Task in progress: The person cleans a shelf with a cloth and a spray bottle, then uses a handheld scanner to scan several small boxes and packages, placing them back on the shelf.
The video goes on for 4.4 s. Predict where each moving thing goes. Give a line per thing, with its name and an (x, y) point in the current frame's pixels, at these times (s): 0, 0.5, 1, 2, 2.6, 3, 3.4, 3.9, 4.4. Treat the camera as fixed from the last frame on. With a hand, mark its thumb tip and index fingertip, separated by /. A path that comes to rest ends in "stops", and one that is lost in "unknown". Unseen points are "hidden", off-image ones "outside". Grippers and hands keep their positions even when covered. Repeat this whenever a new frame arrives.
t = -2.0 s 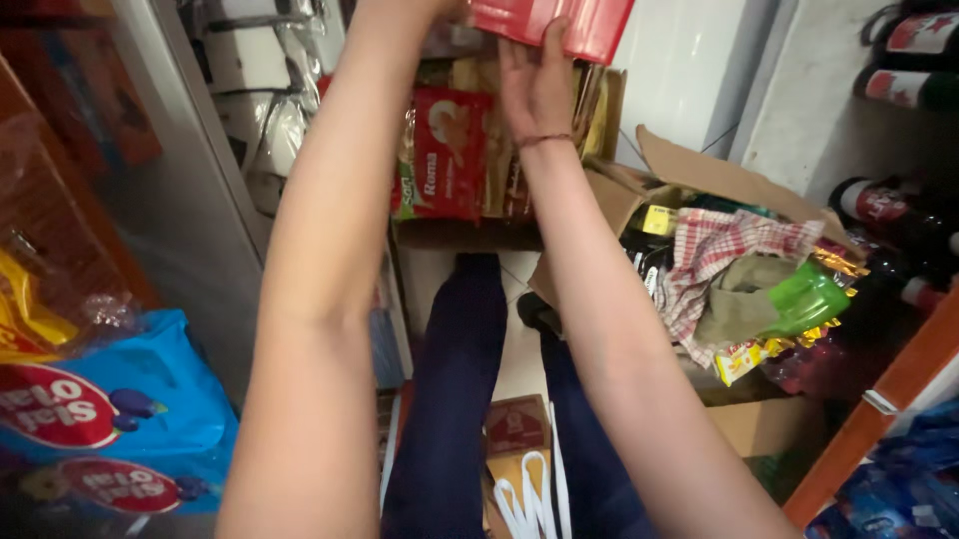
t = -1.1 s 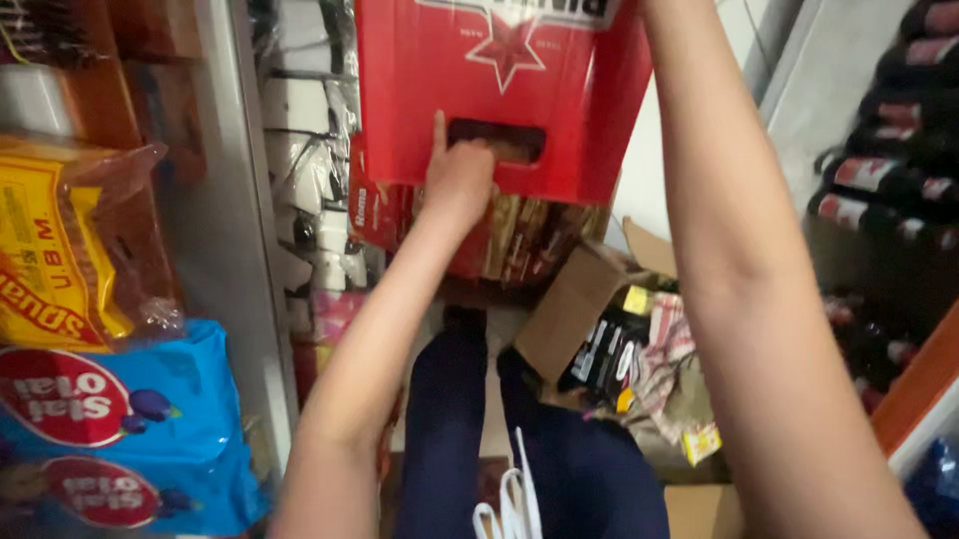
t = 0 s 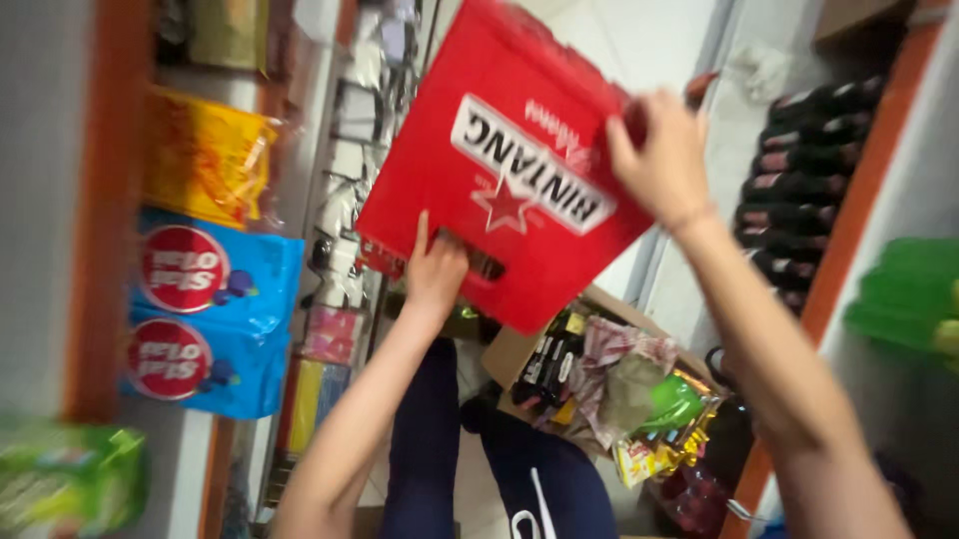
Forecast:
red Bintang plastic crate: (509, 165) (554, 355) (486, 303) (488, 533) outside outside outside (483, 466) (480, 458)
left hand: (454, 255)/(456, 240) (421, 387)/(422, 394) (348, 318)/(343, 322) (409, 378)/(408, 372) outside outside (387, 537)/(381, 529) (425, 454)/(425, 444) (416, 461)/(420, 457)
right hand: (614, 122)/(630, 120) (754, 301)/(759, 298) (725, 298)/(731, 307) outside outside outside outside (548, 535)/outside (542, 515)/(538, 522)

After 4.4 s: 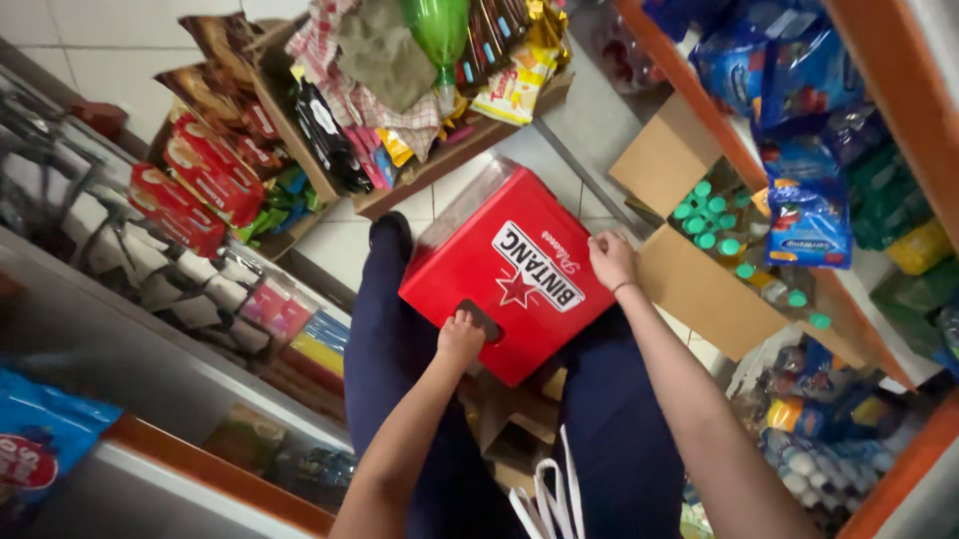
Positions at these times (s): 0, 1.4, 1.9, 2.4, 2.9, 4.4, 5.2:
red Bintang plastic crate: (509, 273) (548, 269) (556, 276) (566, 279) stops
green spray bottle: (437, 30) (437, 30) (437, 30) (437, 30) (437, 30) (438, 1) (700, 375)
left hand: (477, 336)/(478, 330) (541, 209)/(543, 201) (547, 223)/(546, 222) (531, 211)/(543, 189) (460, 109)/(458, 84) (399, 26)/outside (811, 514)/outside
right hand: (592, 238)/(597, 244) (585, 271)/(587, 254) (588, 286)/(591, 267) (609, 242)/(621, 230) (631, 221)/(642, 215) (502, 121)/(506, 99) (690, 389)/(710, 245)

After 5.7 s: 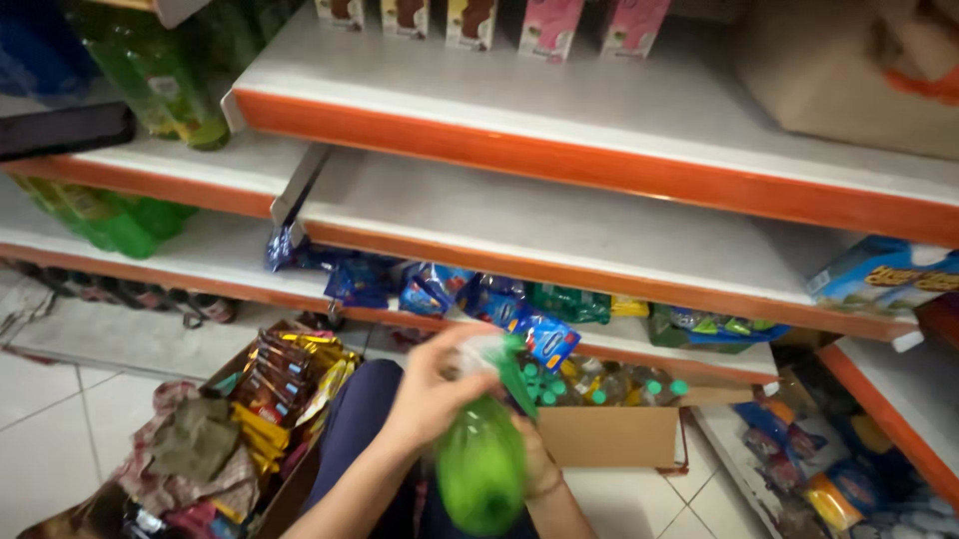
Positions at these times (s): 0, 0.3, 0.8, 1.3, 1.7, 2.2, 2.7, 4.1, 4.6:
green spray bottle: (482, 449) (499, 392) (422, 408) (343, 353) (354, 343) (422, 347) (507, 351) (453, 282) (342, 281)
left hand: (492, 379)/(496, 338) (496, 345)/(469, 309) (438, 331)/(435, 311) (349, 272)/(344, 287) (364, 267)/(353, 275) (451, 276)/(440, 285) (550, 291)/(539, 290) (480, 199)/(468, 198) (339, 196)/(335, 207)
right hand: (503, 421)/(467, 390) (461, 453)/(517, 374) (439, 456)/(438, 383) (327, 388)/(363, 321) (339, 377)/(375, 315) (405, 377)/(447, 322) (486, 376)/(536, 330) (428, 326)/(484, 256) (338, 334)/(382, 251)

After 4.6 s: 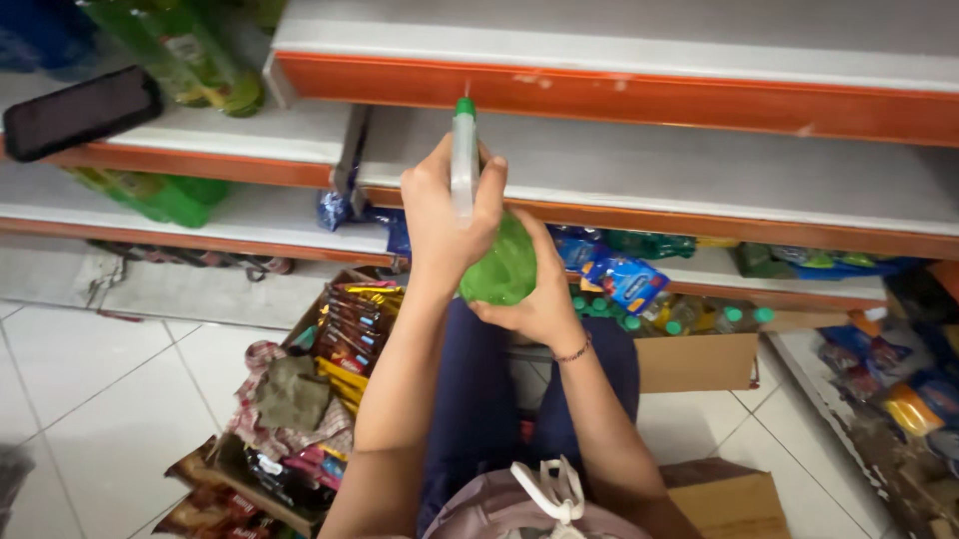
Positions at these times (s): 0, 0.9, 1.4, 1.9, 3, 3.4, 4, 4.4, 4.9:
green spray bottle: (496, 255) (348, 327) (352, 359) (355, 346) (342, 338) (335, 333) stops
olive green cleaning cloth: (292, 395) (292, 395) (292, 395) (308, 372) (330, 354) (413, 309) (399, 66) (624, 73) (417, 43)
left hand: (497, 155)/(488, 168) (314, 345)/(291, 307) (329, 352)/(315, 329) (315, 395)/(307, 384) (317, 352)/(253, 304) (415, 303)/(392, 258) (495, 96)/(443, 40) (650, 110)/(687, 56) (471, 80)/(469, 19)
right hand: (475, 305)/(515, 210) (358, 352)/(345, 299) (369, 384)/(340, 347) (367, 367)/(353, 330) (366, 363)/(356, 345) (476, 298)/(459, 260) (710, 82)/(734, 9) (719, 76)/(724, 18) (712, 74)/(717, 46)

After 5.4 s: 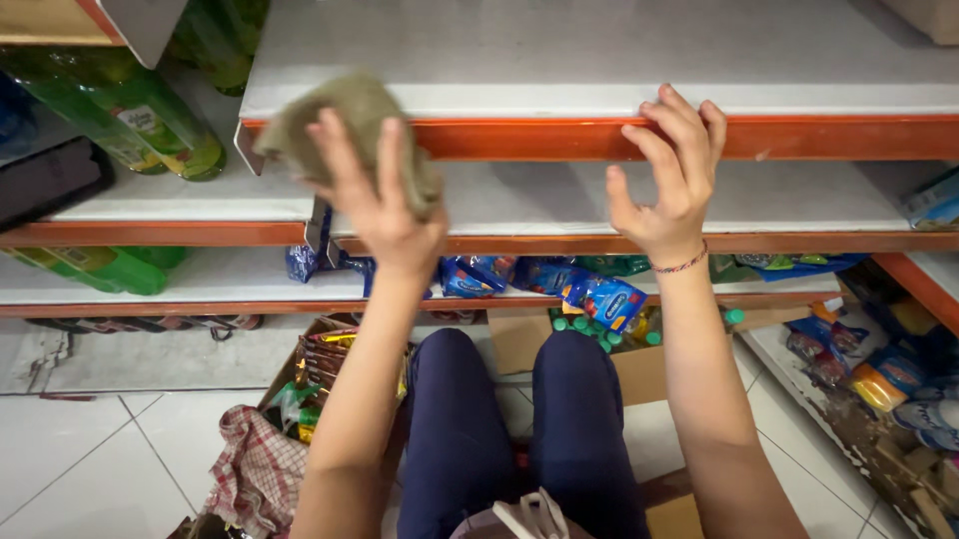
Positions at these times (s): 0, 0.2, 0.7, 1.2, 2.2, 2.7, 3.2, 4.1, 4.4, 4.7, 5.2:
olive green cleaning cloth: (352, 139) (468, 136) (562, 132) (462, 158) (567, 144) (458, 135) (500, 151) (669, 103) (713, 126) (916, 111) (709, 142)
left hand: (427, 159)/(391, 120) (520, 172)/(516, 127) (573, 169)/(587, 120) (472, 161)/(481, 116) (549, 188)/(587, 162) (475, 176)/(492, 156) (532, 178)/(540, 145) (624, 154)/(674, 115) (680, 138)/(696, 80) (917, 146)/(938, 108) (682, 169)/(711, 126)
right hand: (614, 163)/(628, 134) (627, 151)/(629, 128) (631, 144)/(629, 134) (638, 147)/(634, 148) (690, 132)/(690, 103) (682, 142)/(682, 135) (699, 143)/(691, 136) (879, 196)/(900, 176) (888, 180)/(911, 161) (910, 197)/(936, 177) (823, 207)/(848, 183)

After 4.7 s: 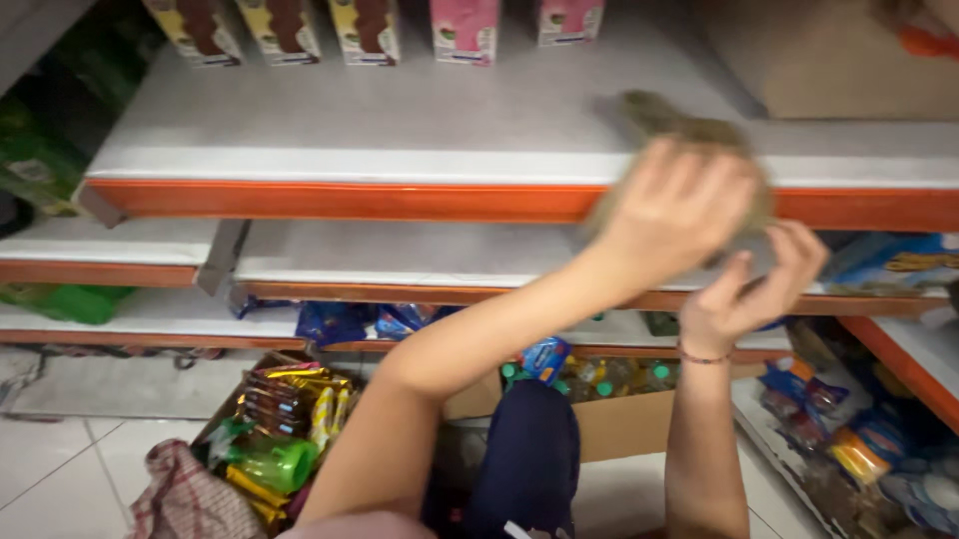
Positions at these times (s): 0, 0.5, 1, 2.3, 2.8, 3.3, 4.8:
olive green cleaning cloth: (689, 172) (478, 207) (162, 225) (95, 244) (172, 276) (330, 240) (556, 179)
left hand: (733, 197)/(739, 163) (509, 229)/(516, 191) (202, 222)/(178, 207) (154, 280)/(130, 240) (247, 305)/(212, 268) (357, 273)/(363, 237) (589, 200)/(593, 170)
right hand: (742, 245)/(765, 224) (647, 260)/(671, 236) (388, 255)/(405, 224) (349, 237)/(350, 191) (353, 233)/(354, 188) (438, 272)/(432, 214) (750, 321)/(754, 292)

